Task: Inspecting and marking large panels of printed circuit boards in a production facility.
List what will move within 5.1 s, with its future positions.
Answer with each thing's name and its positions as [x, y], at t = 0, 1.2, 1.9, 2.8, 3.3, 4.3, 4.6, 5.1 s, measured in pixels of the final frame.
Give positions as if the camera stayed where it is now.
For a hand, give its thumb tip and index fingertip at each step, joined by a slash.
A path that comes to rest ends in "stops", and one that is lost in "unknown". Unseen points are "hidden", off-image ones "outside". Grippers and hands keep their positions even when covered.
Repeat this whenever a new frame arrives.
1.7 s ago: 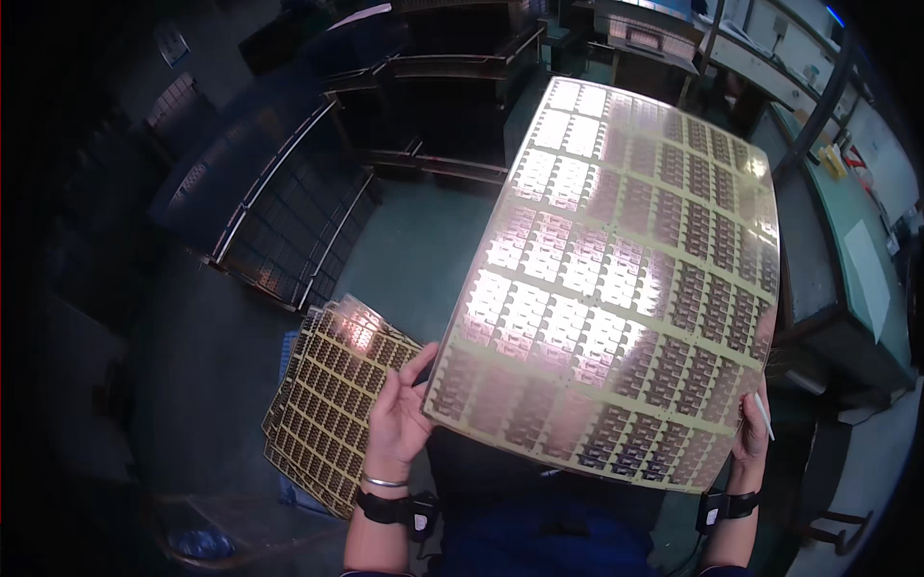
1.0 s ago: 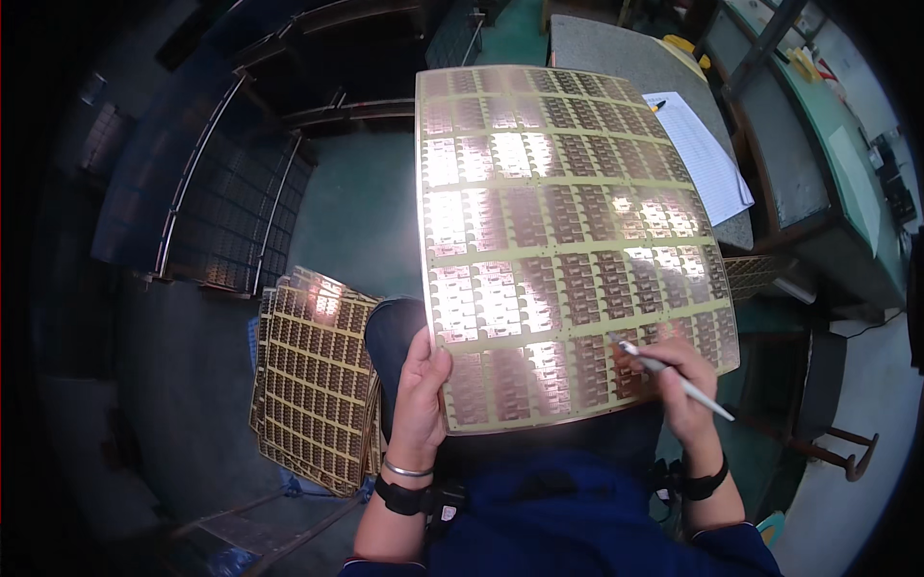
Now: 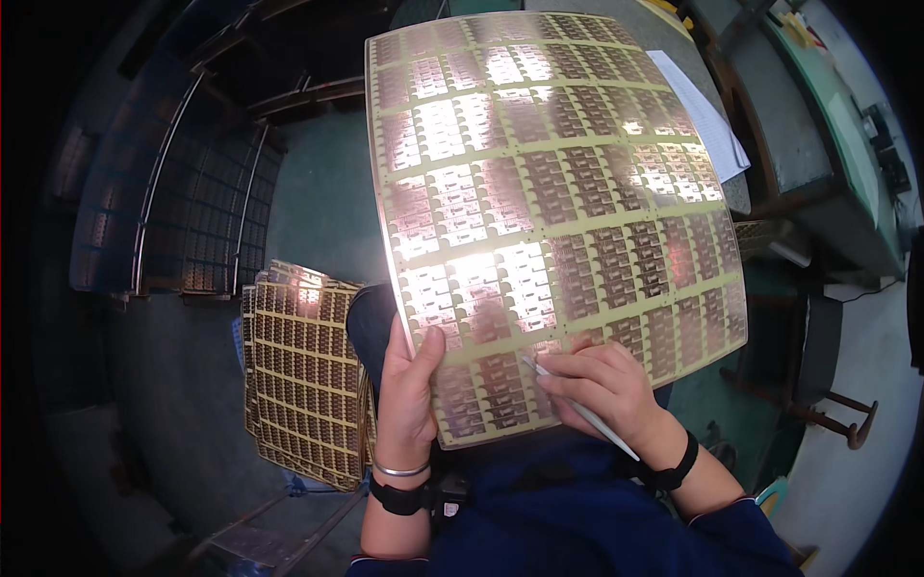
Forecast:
large copper circuit board panel: [556, 209] hidden hidden [538, 164] [519, 167] [370, 173] [304, 265] [301, 338]
white pen-shaped marking tool: [586, 411] [590, 408] [595, 406] [743, 327] [777, 275] [643, 221] [542, 252] [647, 225]
right hand: [560, 391]/[551, 381] [568, 389]/[561, 378] [575, 385]/[566, 371] [738, 297]/[744, 258] [747, 230]/[723, 203] [591, 181]/[576, 148] [501, 243]/[480, 213] [613, 203]/[598, 177]

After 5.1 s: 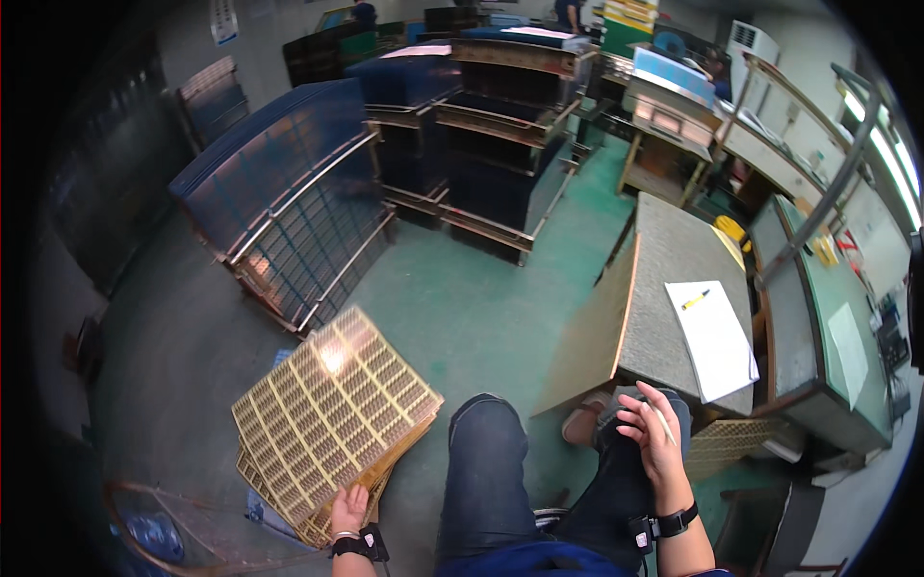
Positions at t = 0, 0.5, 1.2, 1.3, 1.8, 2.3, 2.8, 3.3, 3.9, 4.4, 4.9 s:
large copper circuit board panel: [595, 339] [595, 339] [595, 339] [613, 309] [566, 311] [544, 310] [458, 242] [587, 334] [613, 376] [615, 380] [629, 371]
white pen-shaped marking tool: [663, 423] [670, 431] [688, 442] [689, 442] [688, 444] [690, 442] [684, 435] [746, 439] [749, 465] [755, 469] [752, 478]
left hand: [336, 484]/[344, 481] [502, 387]/[504, 379] [604, 380]/[597, 357] [602, 378]/[594, 355] [534, 346]/[531, 320] [510, 322]/[507, 318] [346, 362]/[349, 339] [392, 449]/[406, 425] [431, 449]/[471, 435] [435, 448]/[473, 433] [450, 451]/[490, 444]
right hand: [646, 404]/[640, 386] [664, 417]/[663, 401] [681, 432]/[681, 418] [681, 432]/[681, 417] [682, 434]/[681, 419] [683, 433]/[682, 419] [680, 424]/[678, 410] [742, 405]/[730, 384] [742, 435]/[737, 422] [748, 437]/[742, 427] [751, 445]/[747, 430]

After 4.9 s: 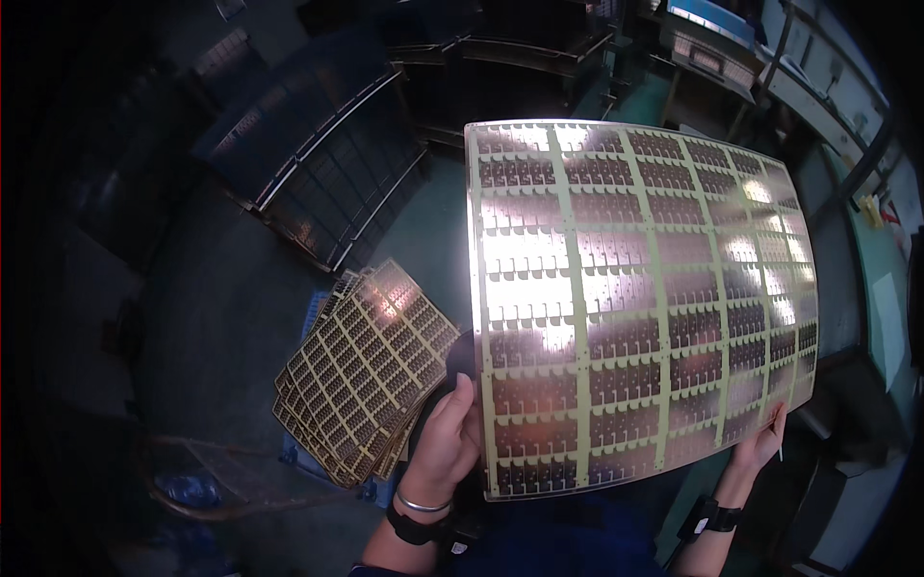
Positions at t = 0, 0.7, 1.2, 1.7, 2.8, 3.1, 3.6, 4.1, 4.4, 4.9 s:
large copper circuit board panel: [657, 303] [619, 299] [617, 288] [648, 287] [624, 385] [634, 376] [695, 270] [680, 341] [674, 338] [691, 349]
white pen-shaped marking tool: [780, 447] [793, 452] [797, 454] [802, 450] [820, 406] [823, 395] [783, 434] [783, 466] stops
left hand: [458, 376]/[503, 370] [430, 367]/[451, 378] [379, 357]/[395, 371] [383, 369]/[399, 375] [346, 305]/[363, 283] [413, 272]/[464, 262] [591, 392]/[604, 353] [585, 389]/[586, 359] [580, 388]/[580, 360] [553, 375]/[558, 382]
right hand: [783, 409]/[779, 391] [800, 417]/[798, 399] [794, 420]/[798, 382] [794, 426]/[795, 375] [818, 328]/[801, 307] [807, 366]/[788, 345] [781, 399]/[782, 374] [788, 439]/[782, 418] [777, 428]/[767, 412] [784, 434]/[767, 413]

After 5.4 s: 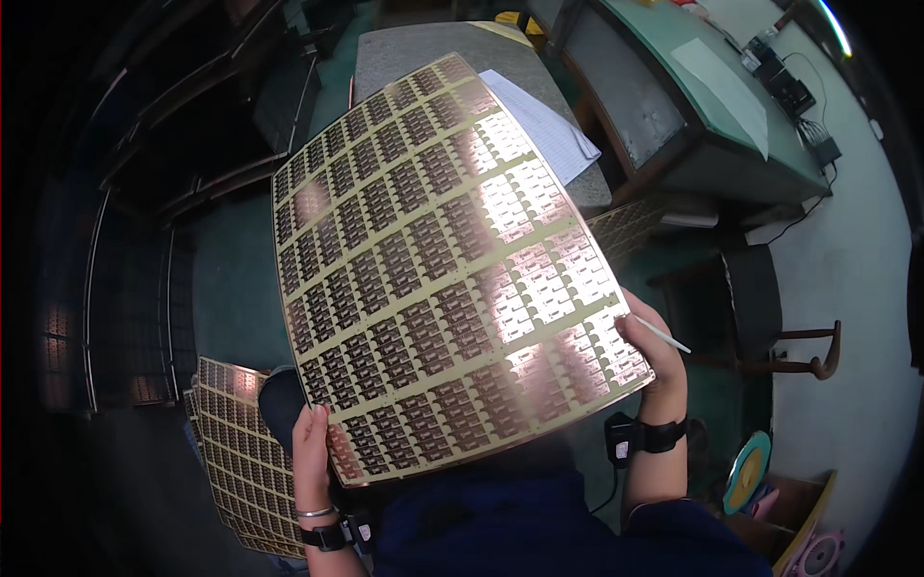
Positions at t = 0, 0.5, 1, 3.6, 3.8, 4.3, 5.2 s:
large copper circuit board panel: [440, 281] [396, 215] [359, 154] [261, 239] [309, 427] [337, 382] [364, 287]
white pen-shaped marking tool: [660, 335] [619, 346] [618, 300] [711, 253] [708, 205] [707, 236] [656, 235]
left hand: [318, 406]/[334, 405] [208, 459]/[214, 425] [260, 453]/[256, 411] [172, 480]/[171, 462] [162, 461]/[151, 440] [214, 472]/[206, 447] [265, 460]/[268, 445]
right hand: [627, 318]/[596, 288] [573, 329]/[541, 284] [631, 265]/[585, 240] [666, 227]/[656, 207] [670, 157]/[656, 163] [653, 176]/[595, 171] [597, 191]/[560, 151]

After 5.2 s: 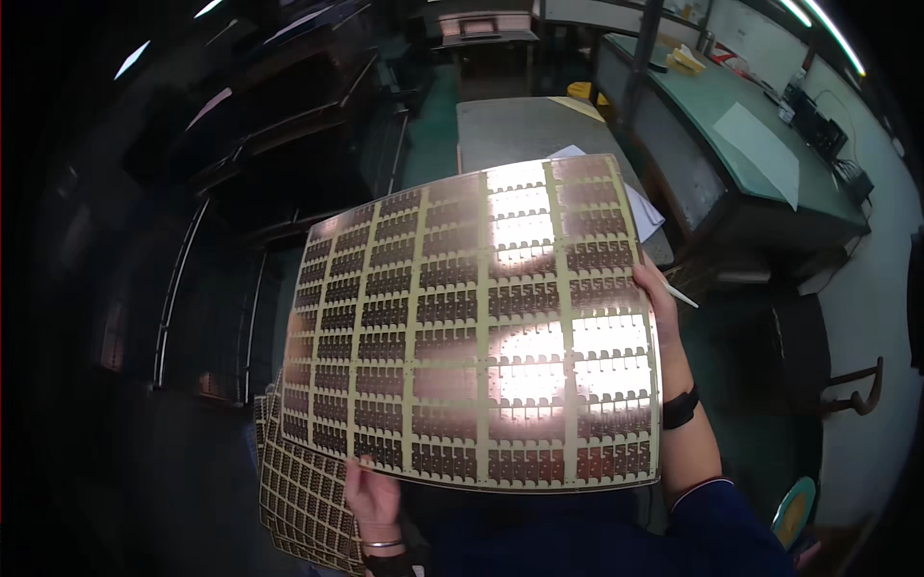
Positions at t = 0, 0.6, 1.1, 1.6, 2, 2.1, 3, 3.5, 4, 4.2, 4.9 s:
large copper circuit board panel: [476, 325] [295, 421] [305, 480] [295, 479] stops
large copper circuit board panel: hidden [479, 261] [479, 261] [479, 261] [478, 242] [475, 243] [402, 280] [273, 274] [435, 284] [474, 285] [500, 272]
white pen-shaped marking tool: [679, 296] [621, 285] [609, 302] [600, 320] [629, 324] [630, 324] [623, 325] [588, 323] [668, 293] [681, 301] [699, 314]
left hand: [344, 462]/[352, 450] [333, 508]/[336, 502] [348, 483]/[354, 477] [458, 319]/[463, 313] [487, 288]/[475, 276] [481, 291]/[467, 275] [357, 304]/[359, 299] [242, 436]/[237, 413] [334, 459]/[332, 432] [342, 444]/[360, 417] [347, 433]/[363, 420]
right hand: [636, 266]/[611, 236] [601, 266]/[581, 252] [580, 281]/[566, 267] [578, 306]/[569, 291] [612, 309]/[602, 294] [613, 309]/[603, 295] [607, 310]/[596, 299] [569, 311]/[557, 297] [643, 260]/[618, 245] [652, 272]/[636, 260] [669, 286]/[656, 265]

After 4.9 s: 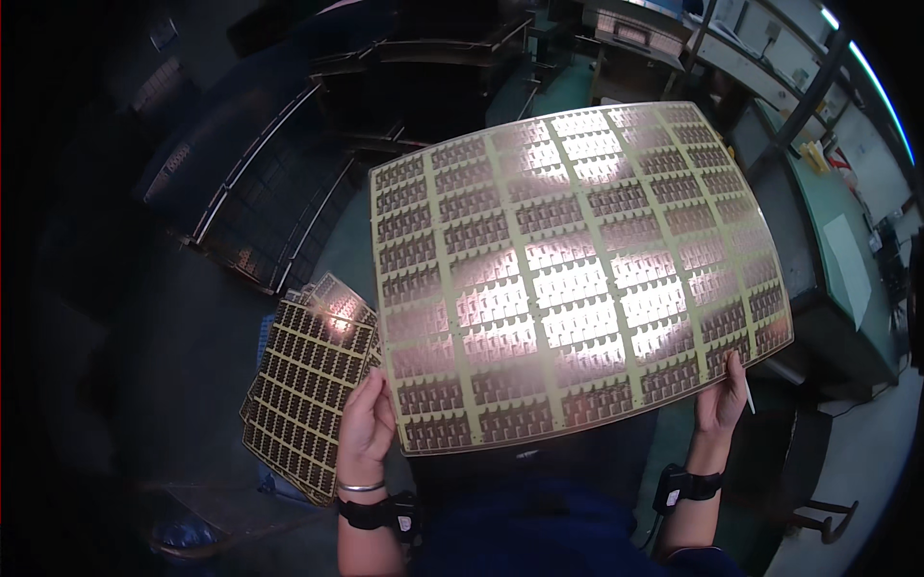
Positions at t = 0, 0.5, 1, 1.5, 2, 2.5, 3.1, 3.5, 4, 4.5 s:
large copper circuit board panel: [585, 274] [548, 279] [542, 272] [539, 240] [562, 339] [557, 315] [608, 294] [612, 292] [616, 290] [602, 267]
white pen-shaped marking tool: [748, 395] [759, 404] [760, 388] [774, 345] [771, 358] [768, 369] [738, 422] [762, 408] [750, 400] [753, 406]
left hand: [373, 371]/[395, 364] [320, 368]/[329, 358] [312, 368]/[323, 358] [277, 354]/[285, 336] [338, 334]/[342, 310] [412, 342]/[429, 326] [534, 351]/[534, 331] [535, 349]/[539, 333] [522, 339]/[527, 345] [452, 331]/[467, 352]
right hand: [735, 358]/[731, 333] [740, 381]/[732, 342] [747, 361]/[731, 325] [748, 316]/[746, 301] [781, 307]/[757, 289] [745, 332]/[729, 316] [724, 389]/[718, 373] [754, 372]/[751, 355] [746, 374]/[751, 353] [743, 376]/[726, 368]

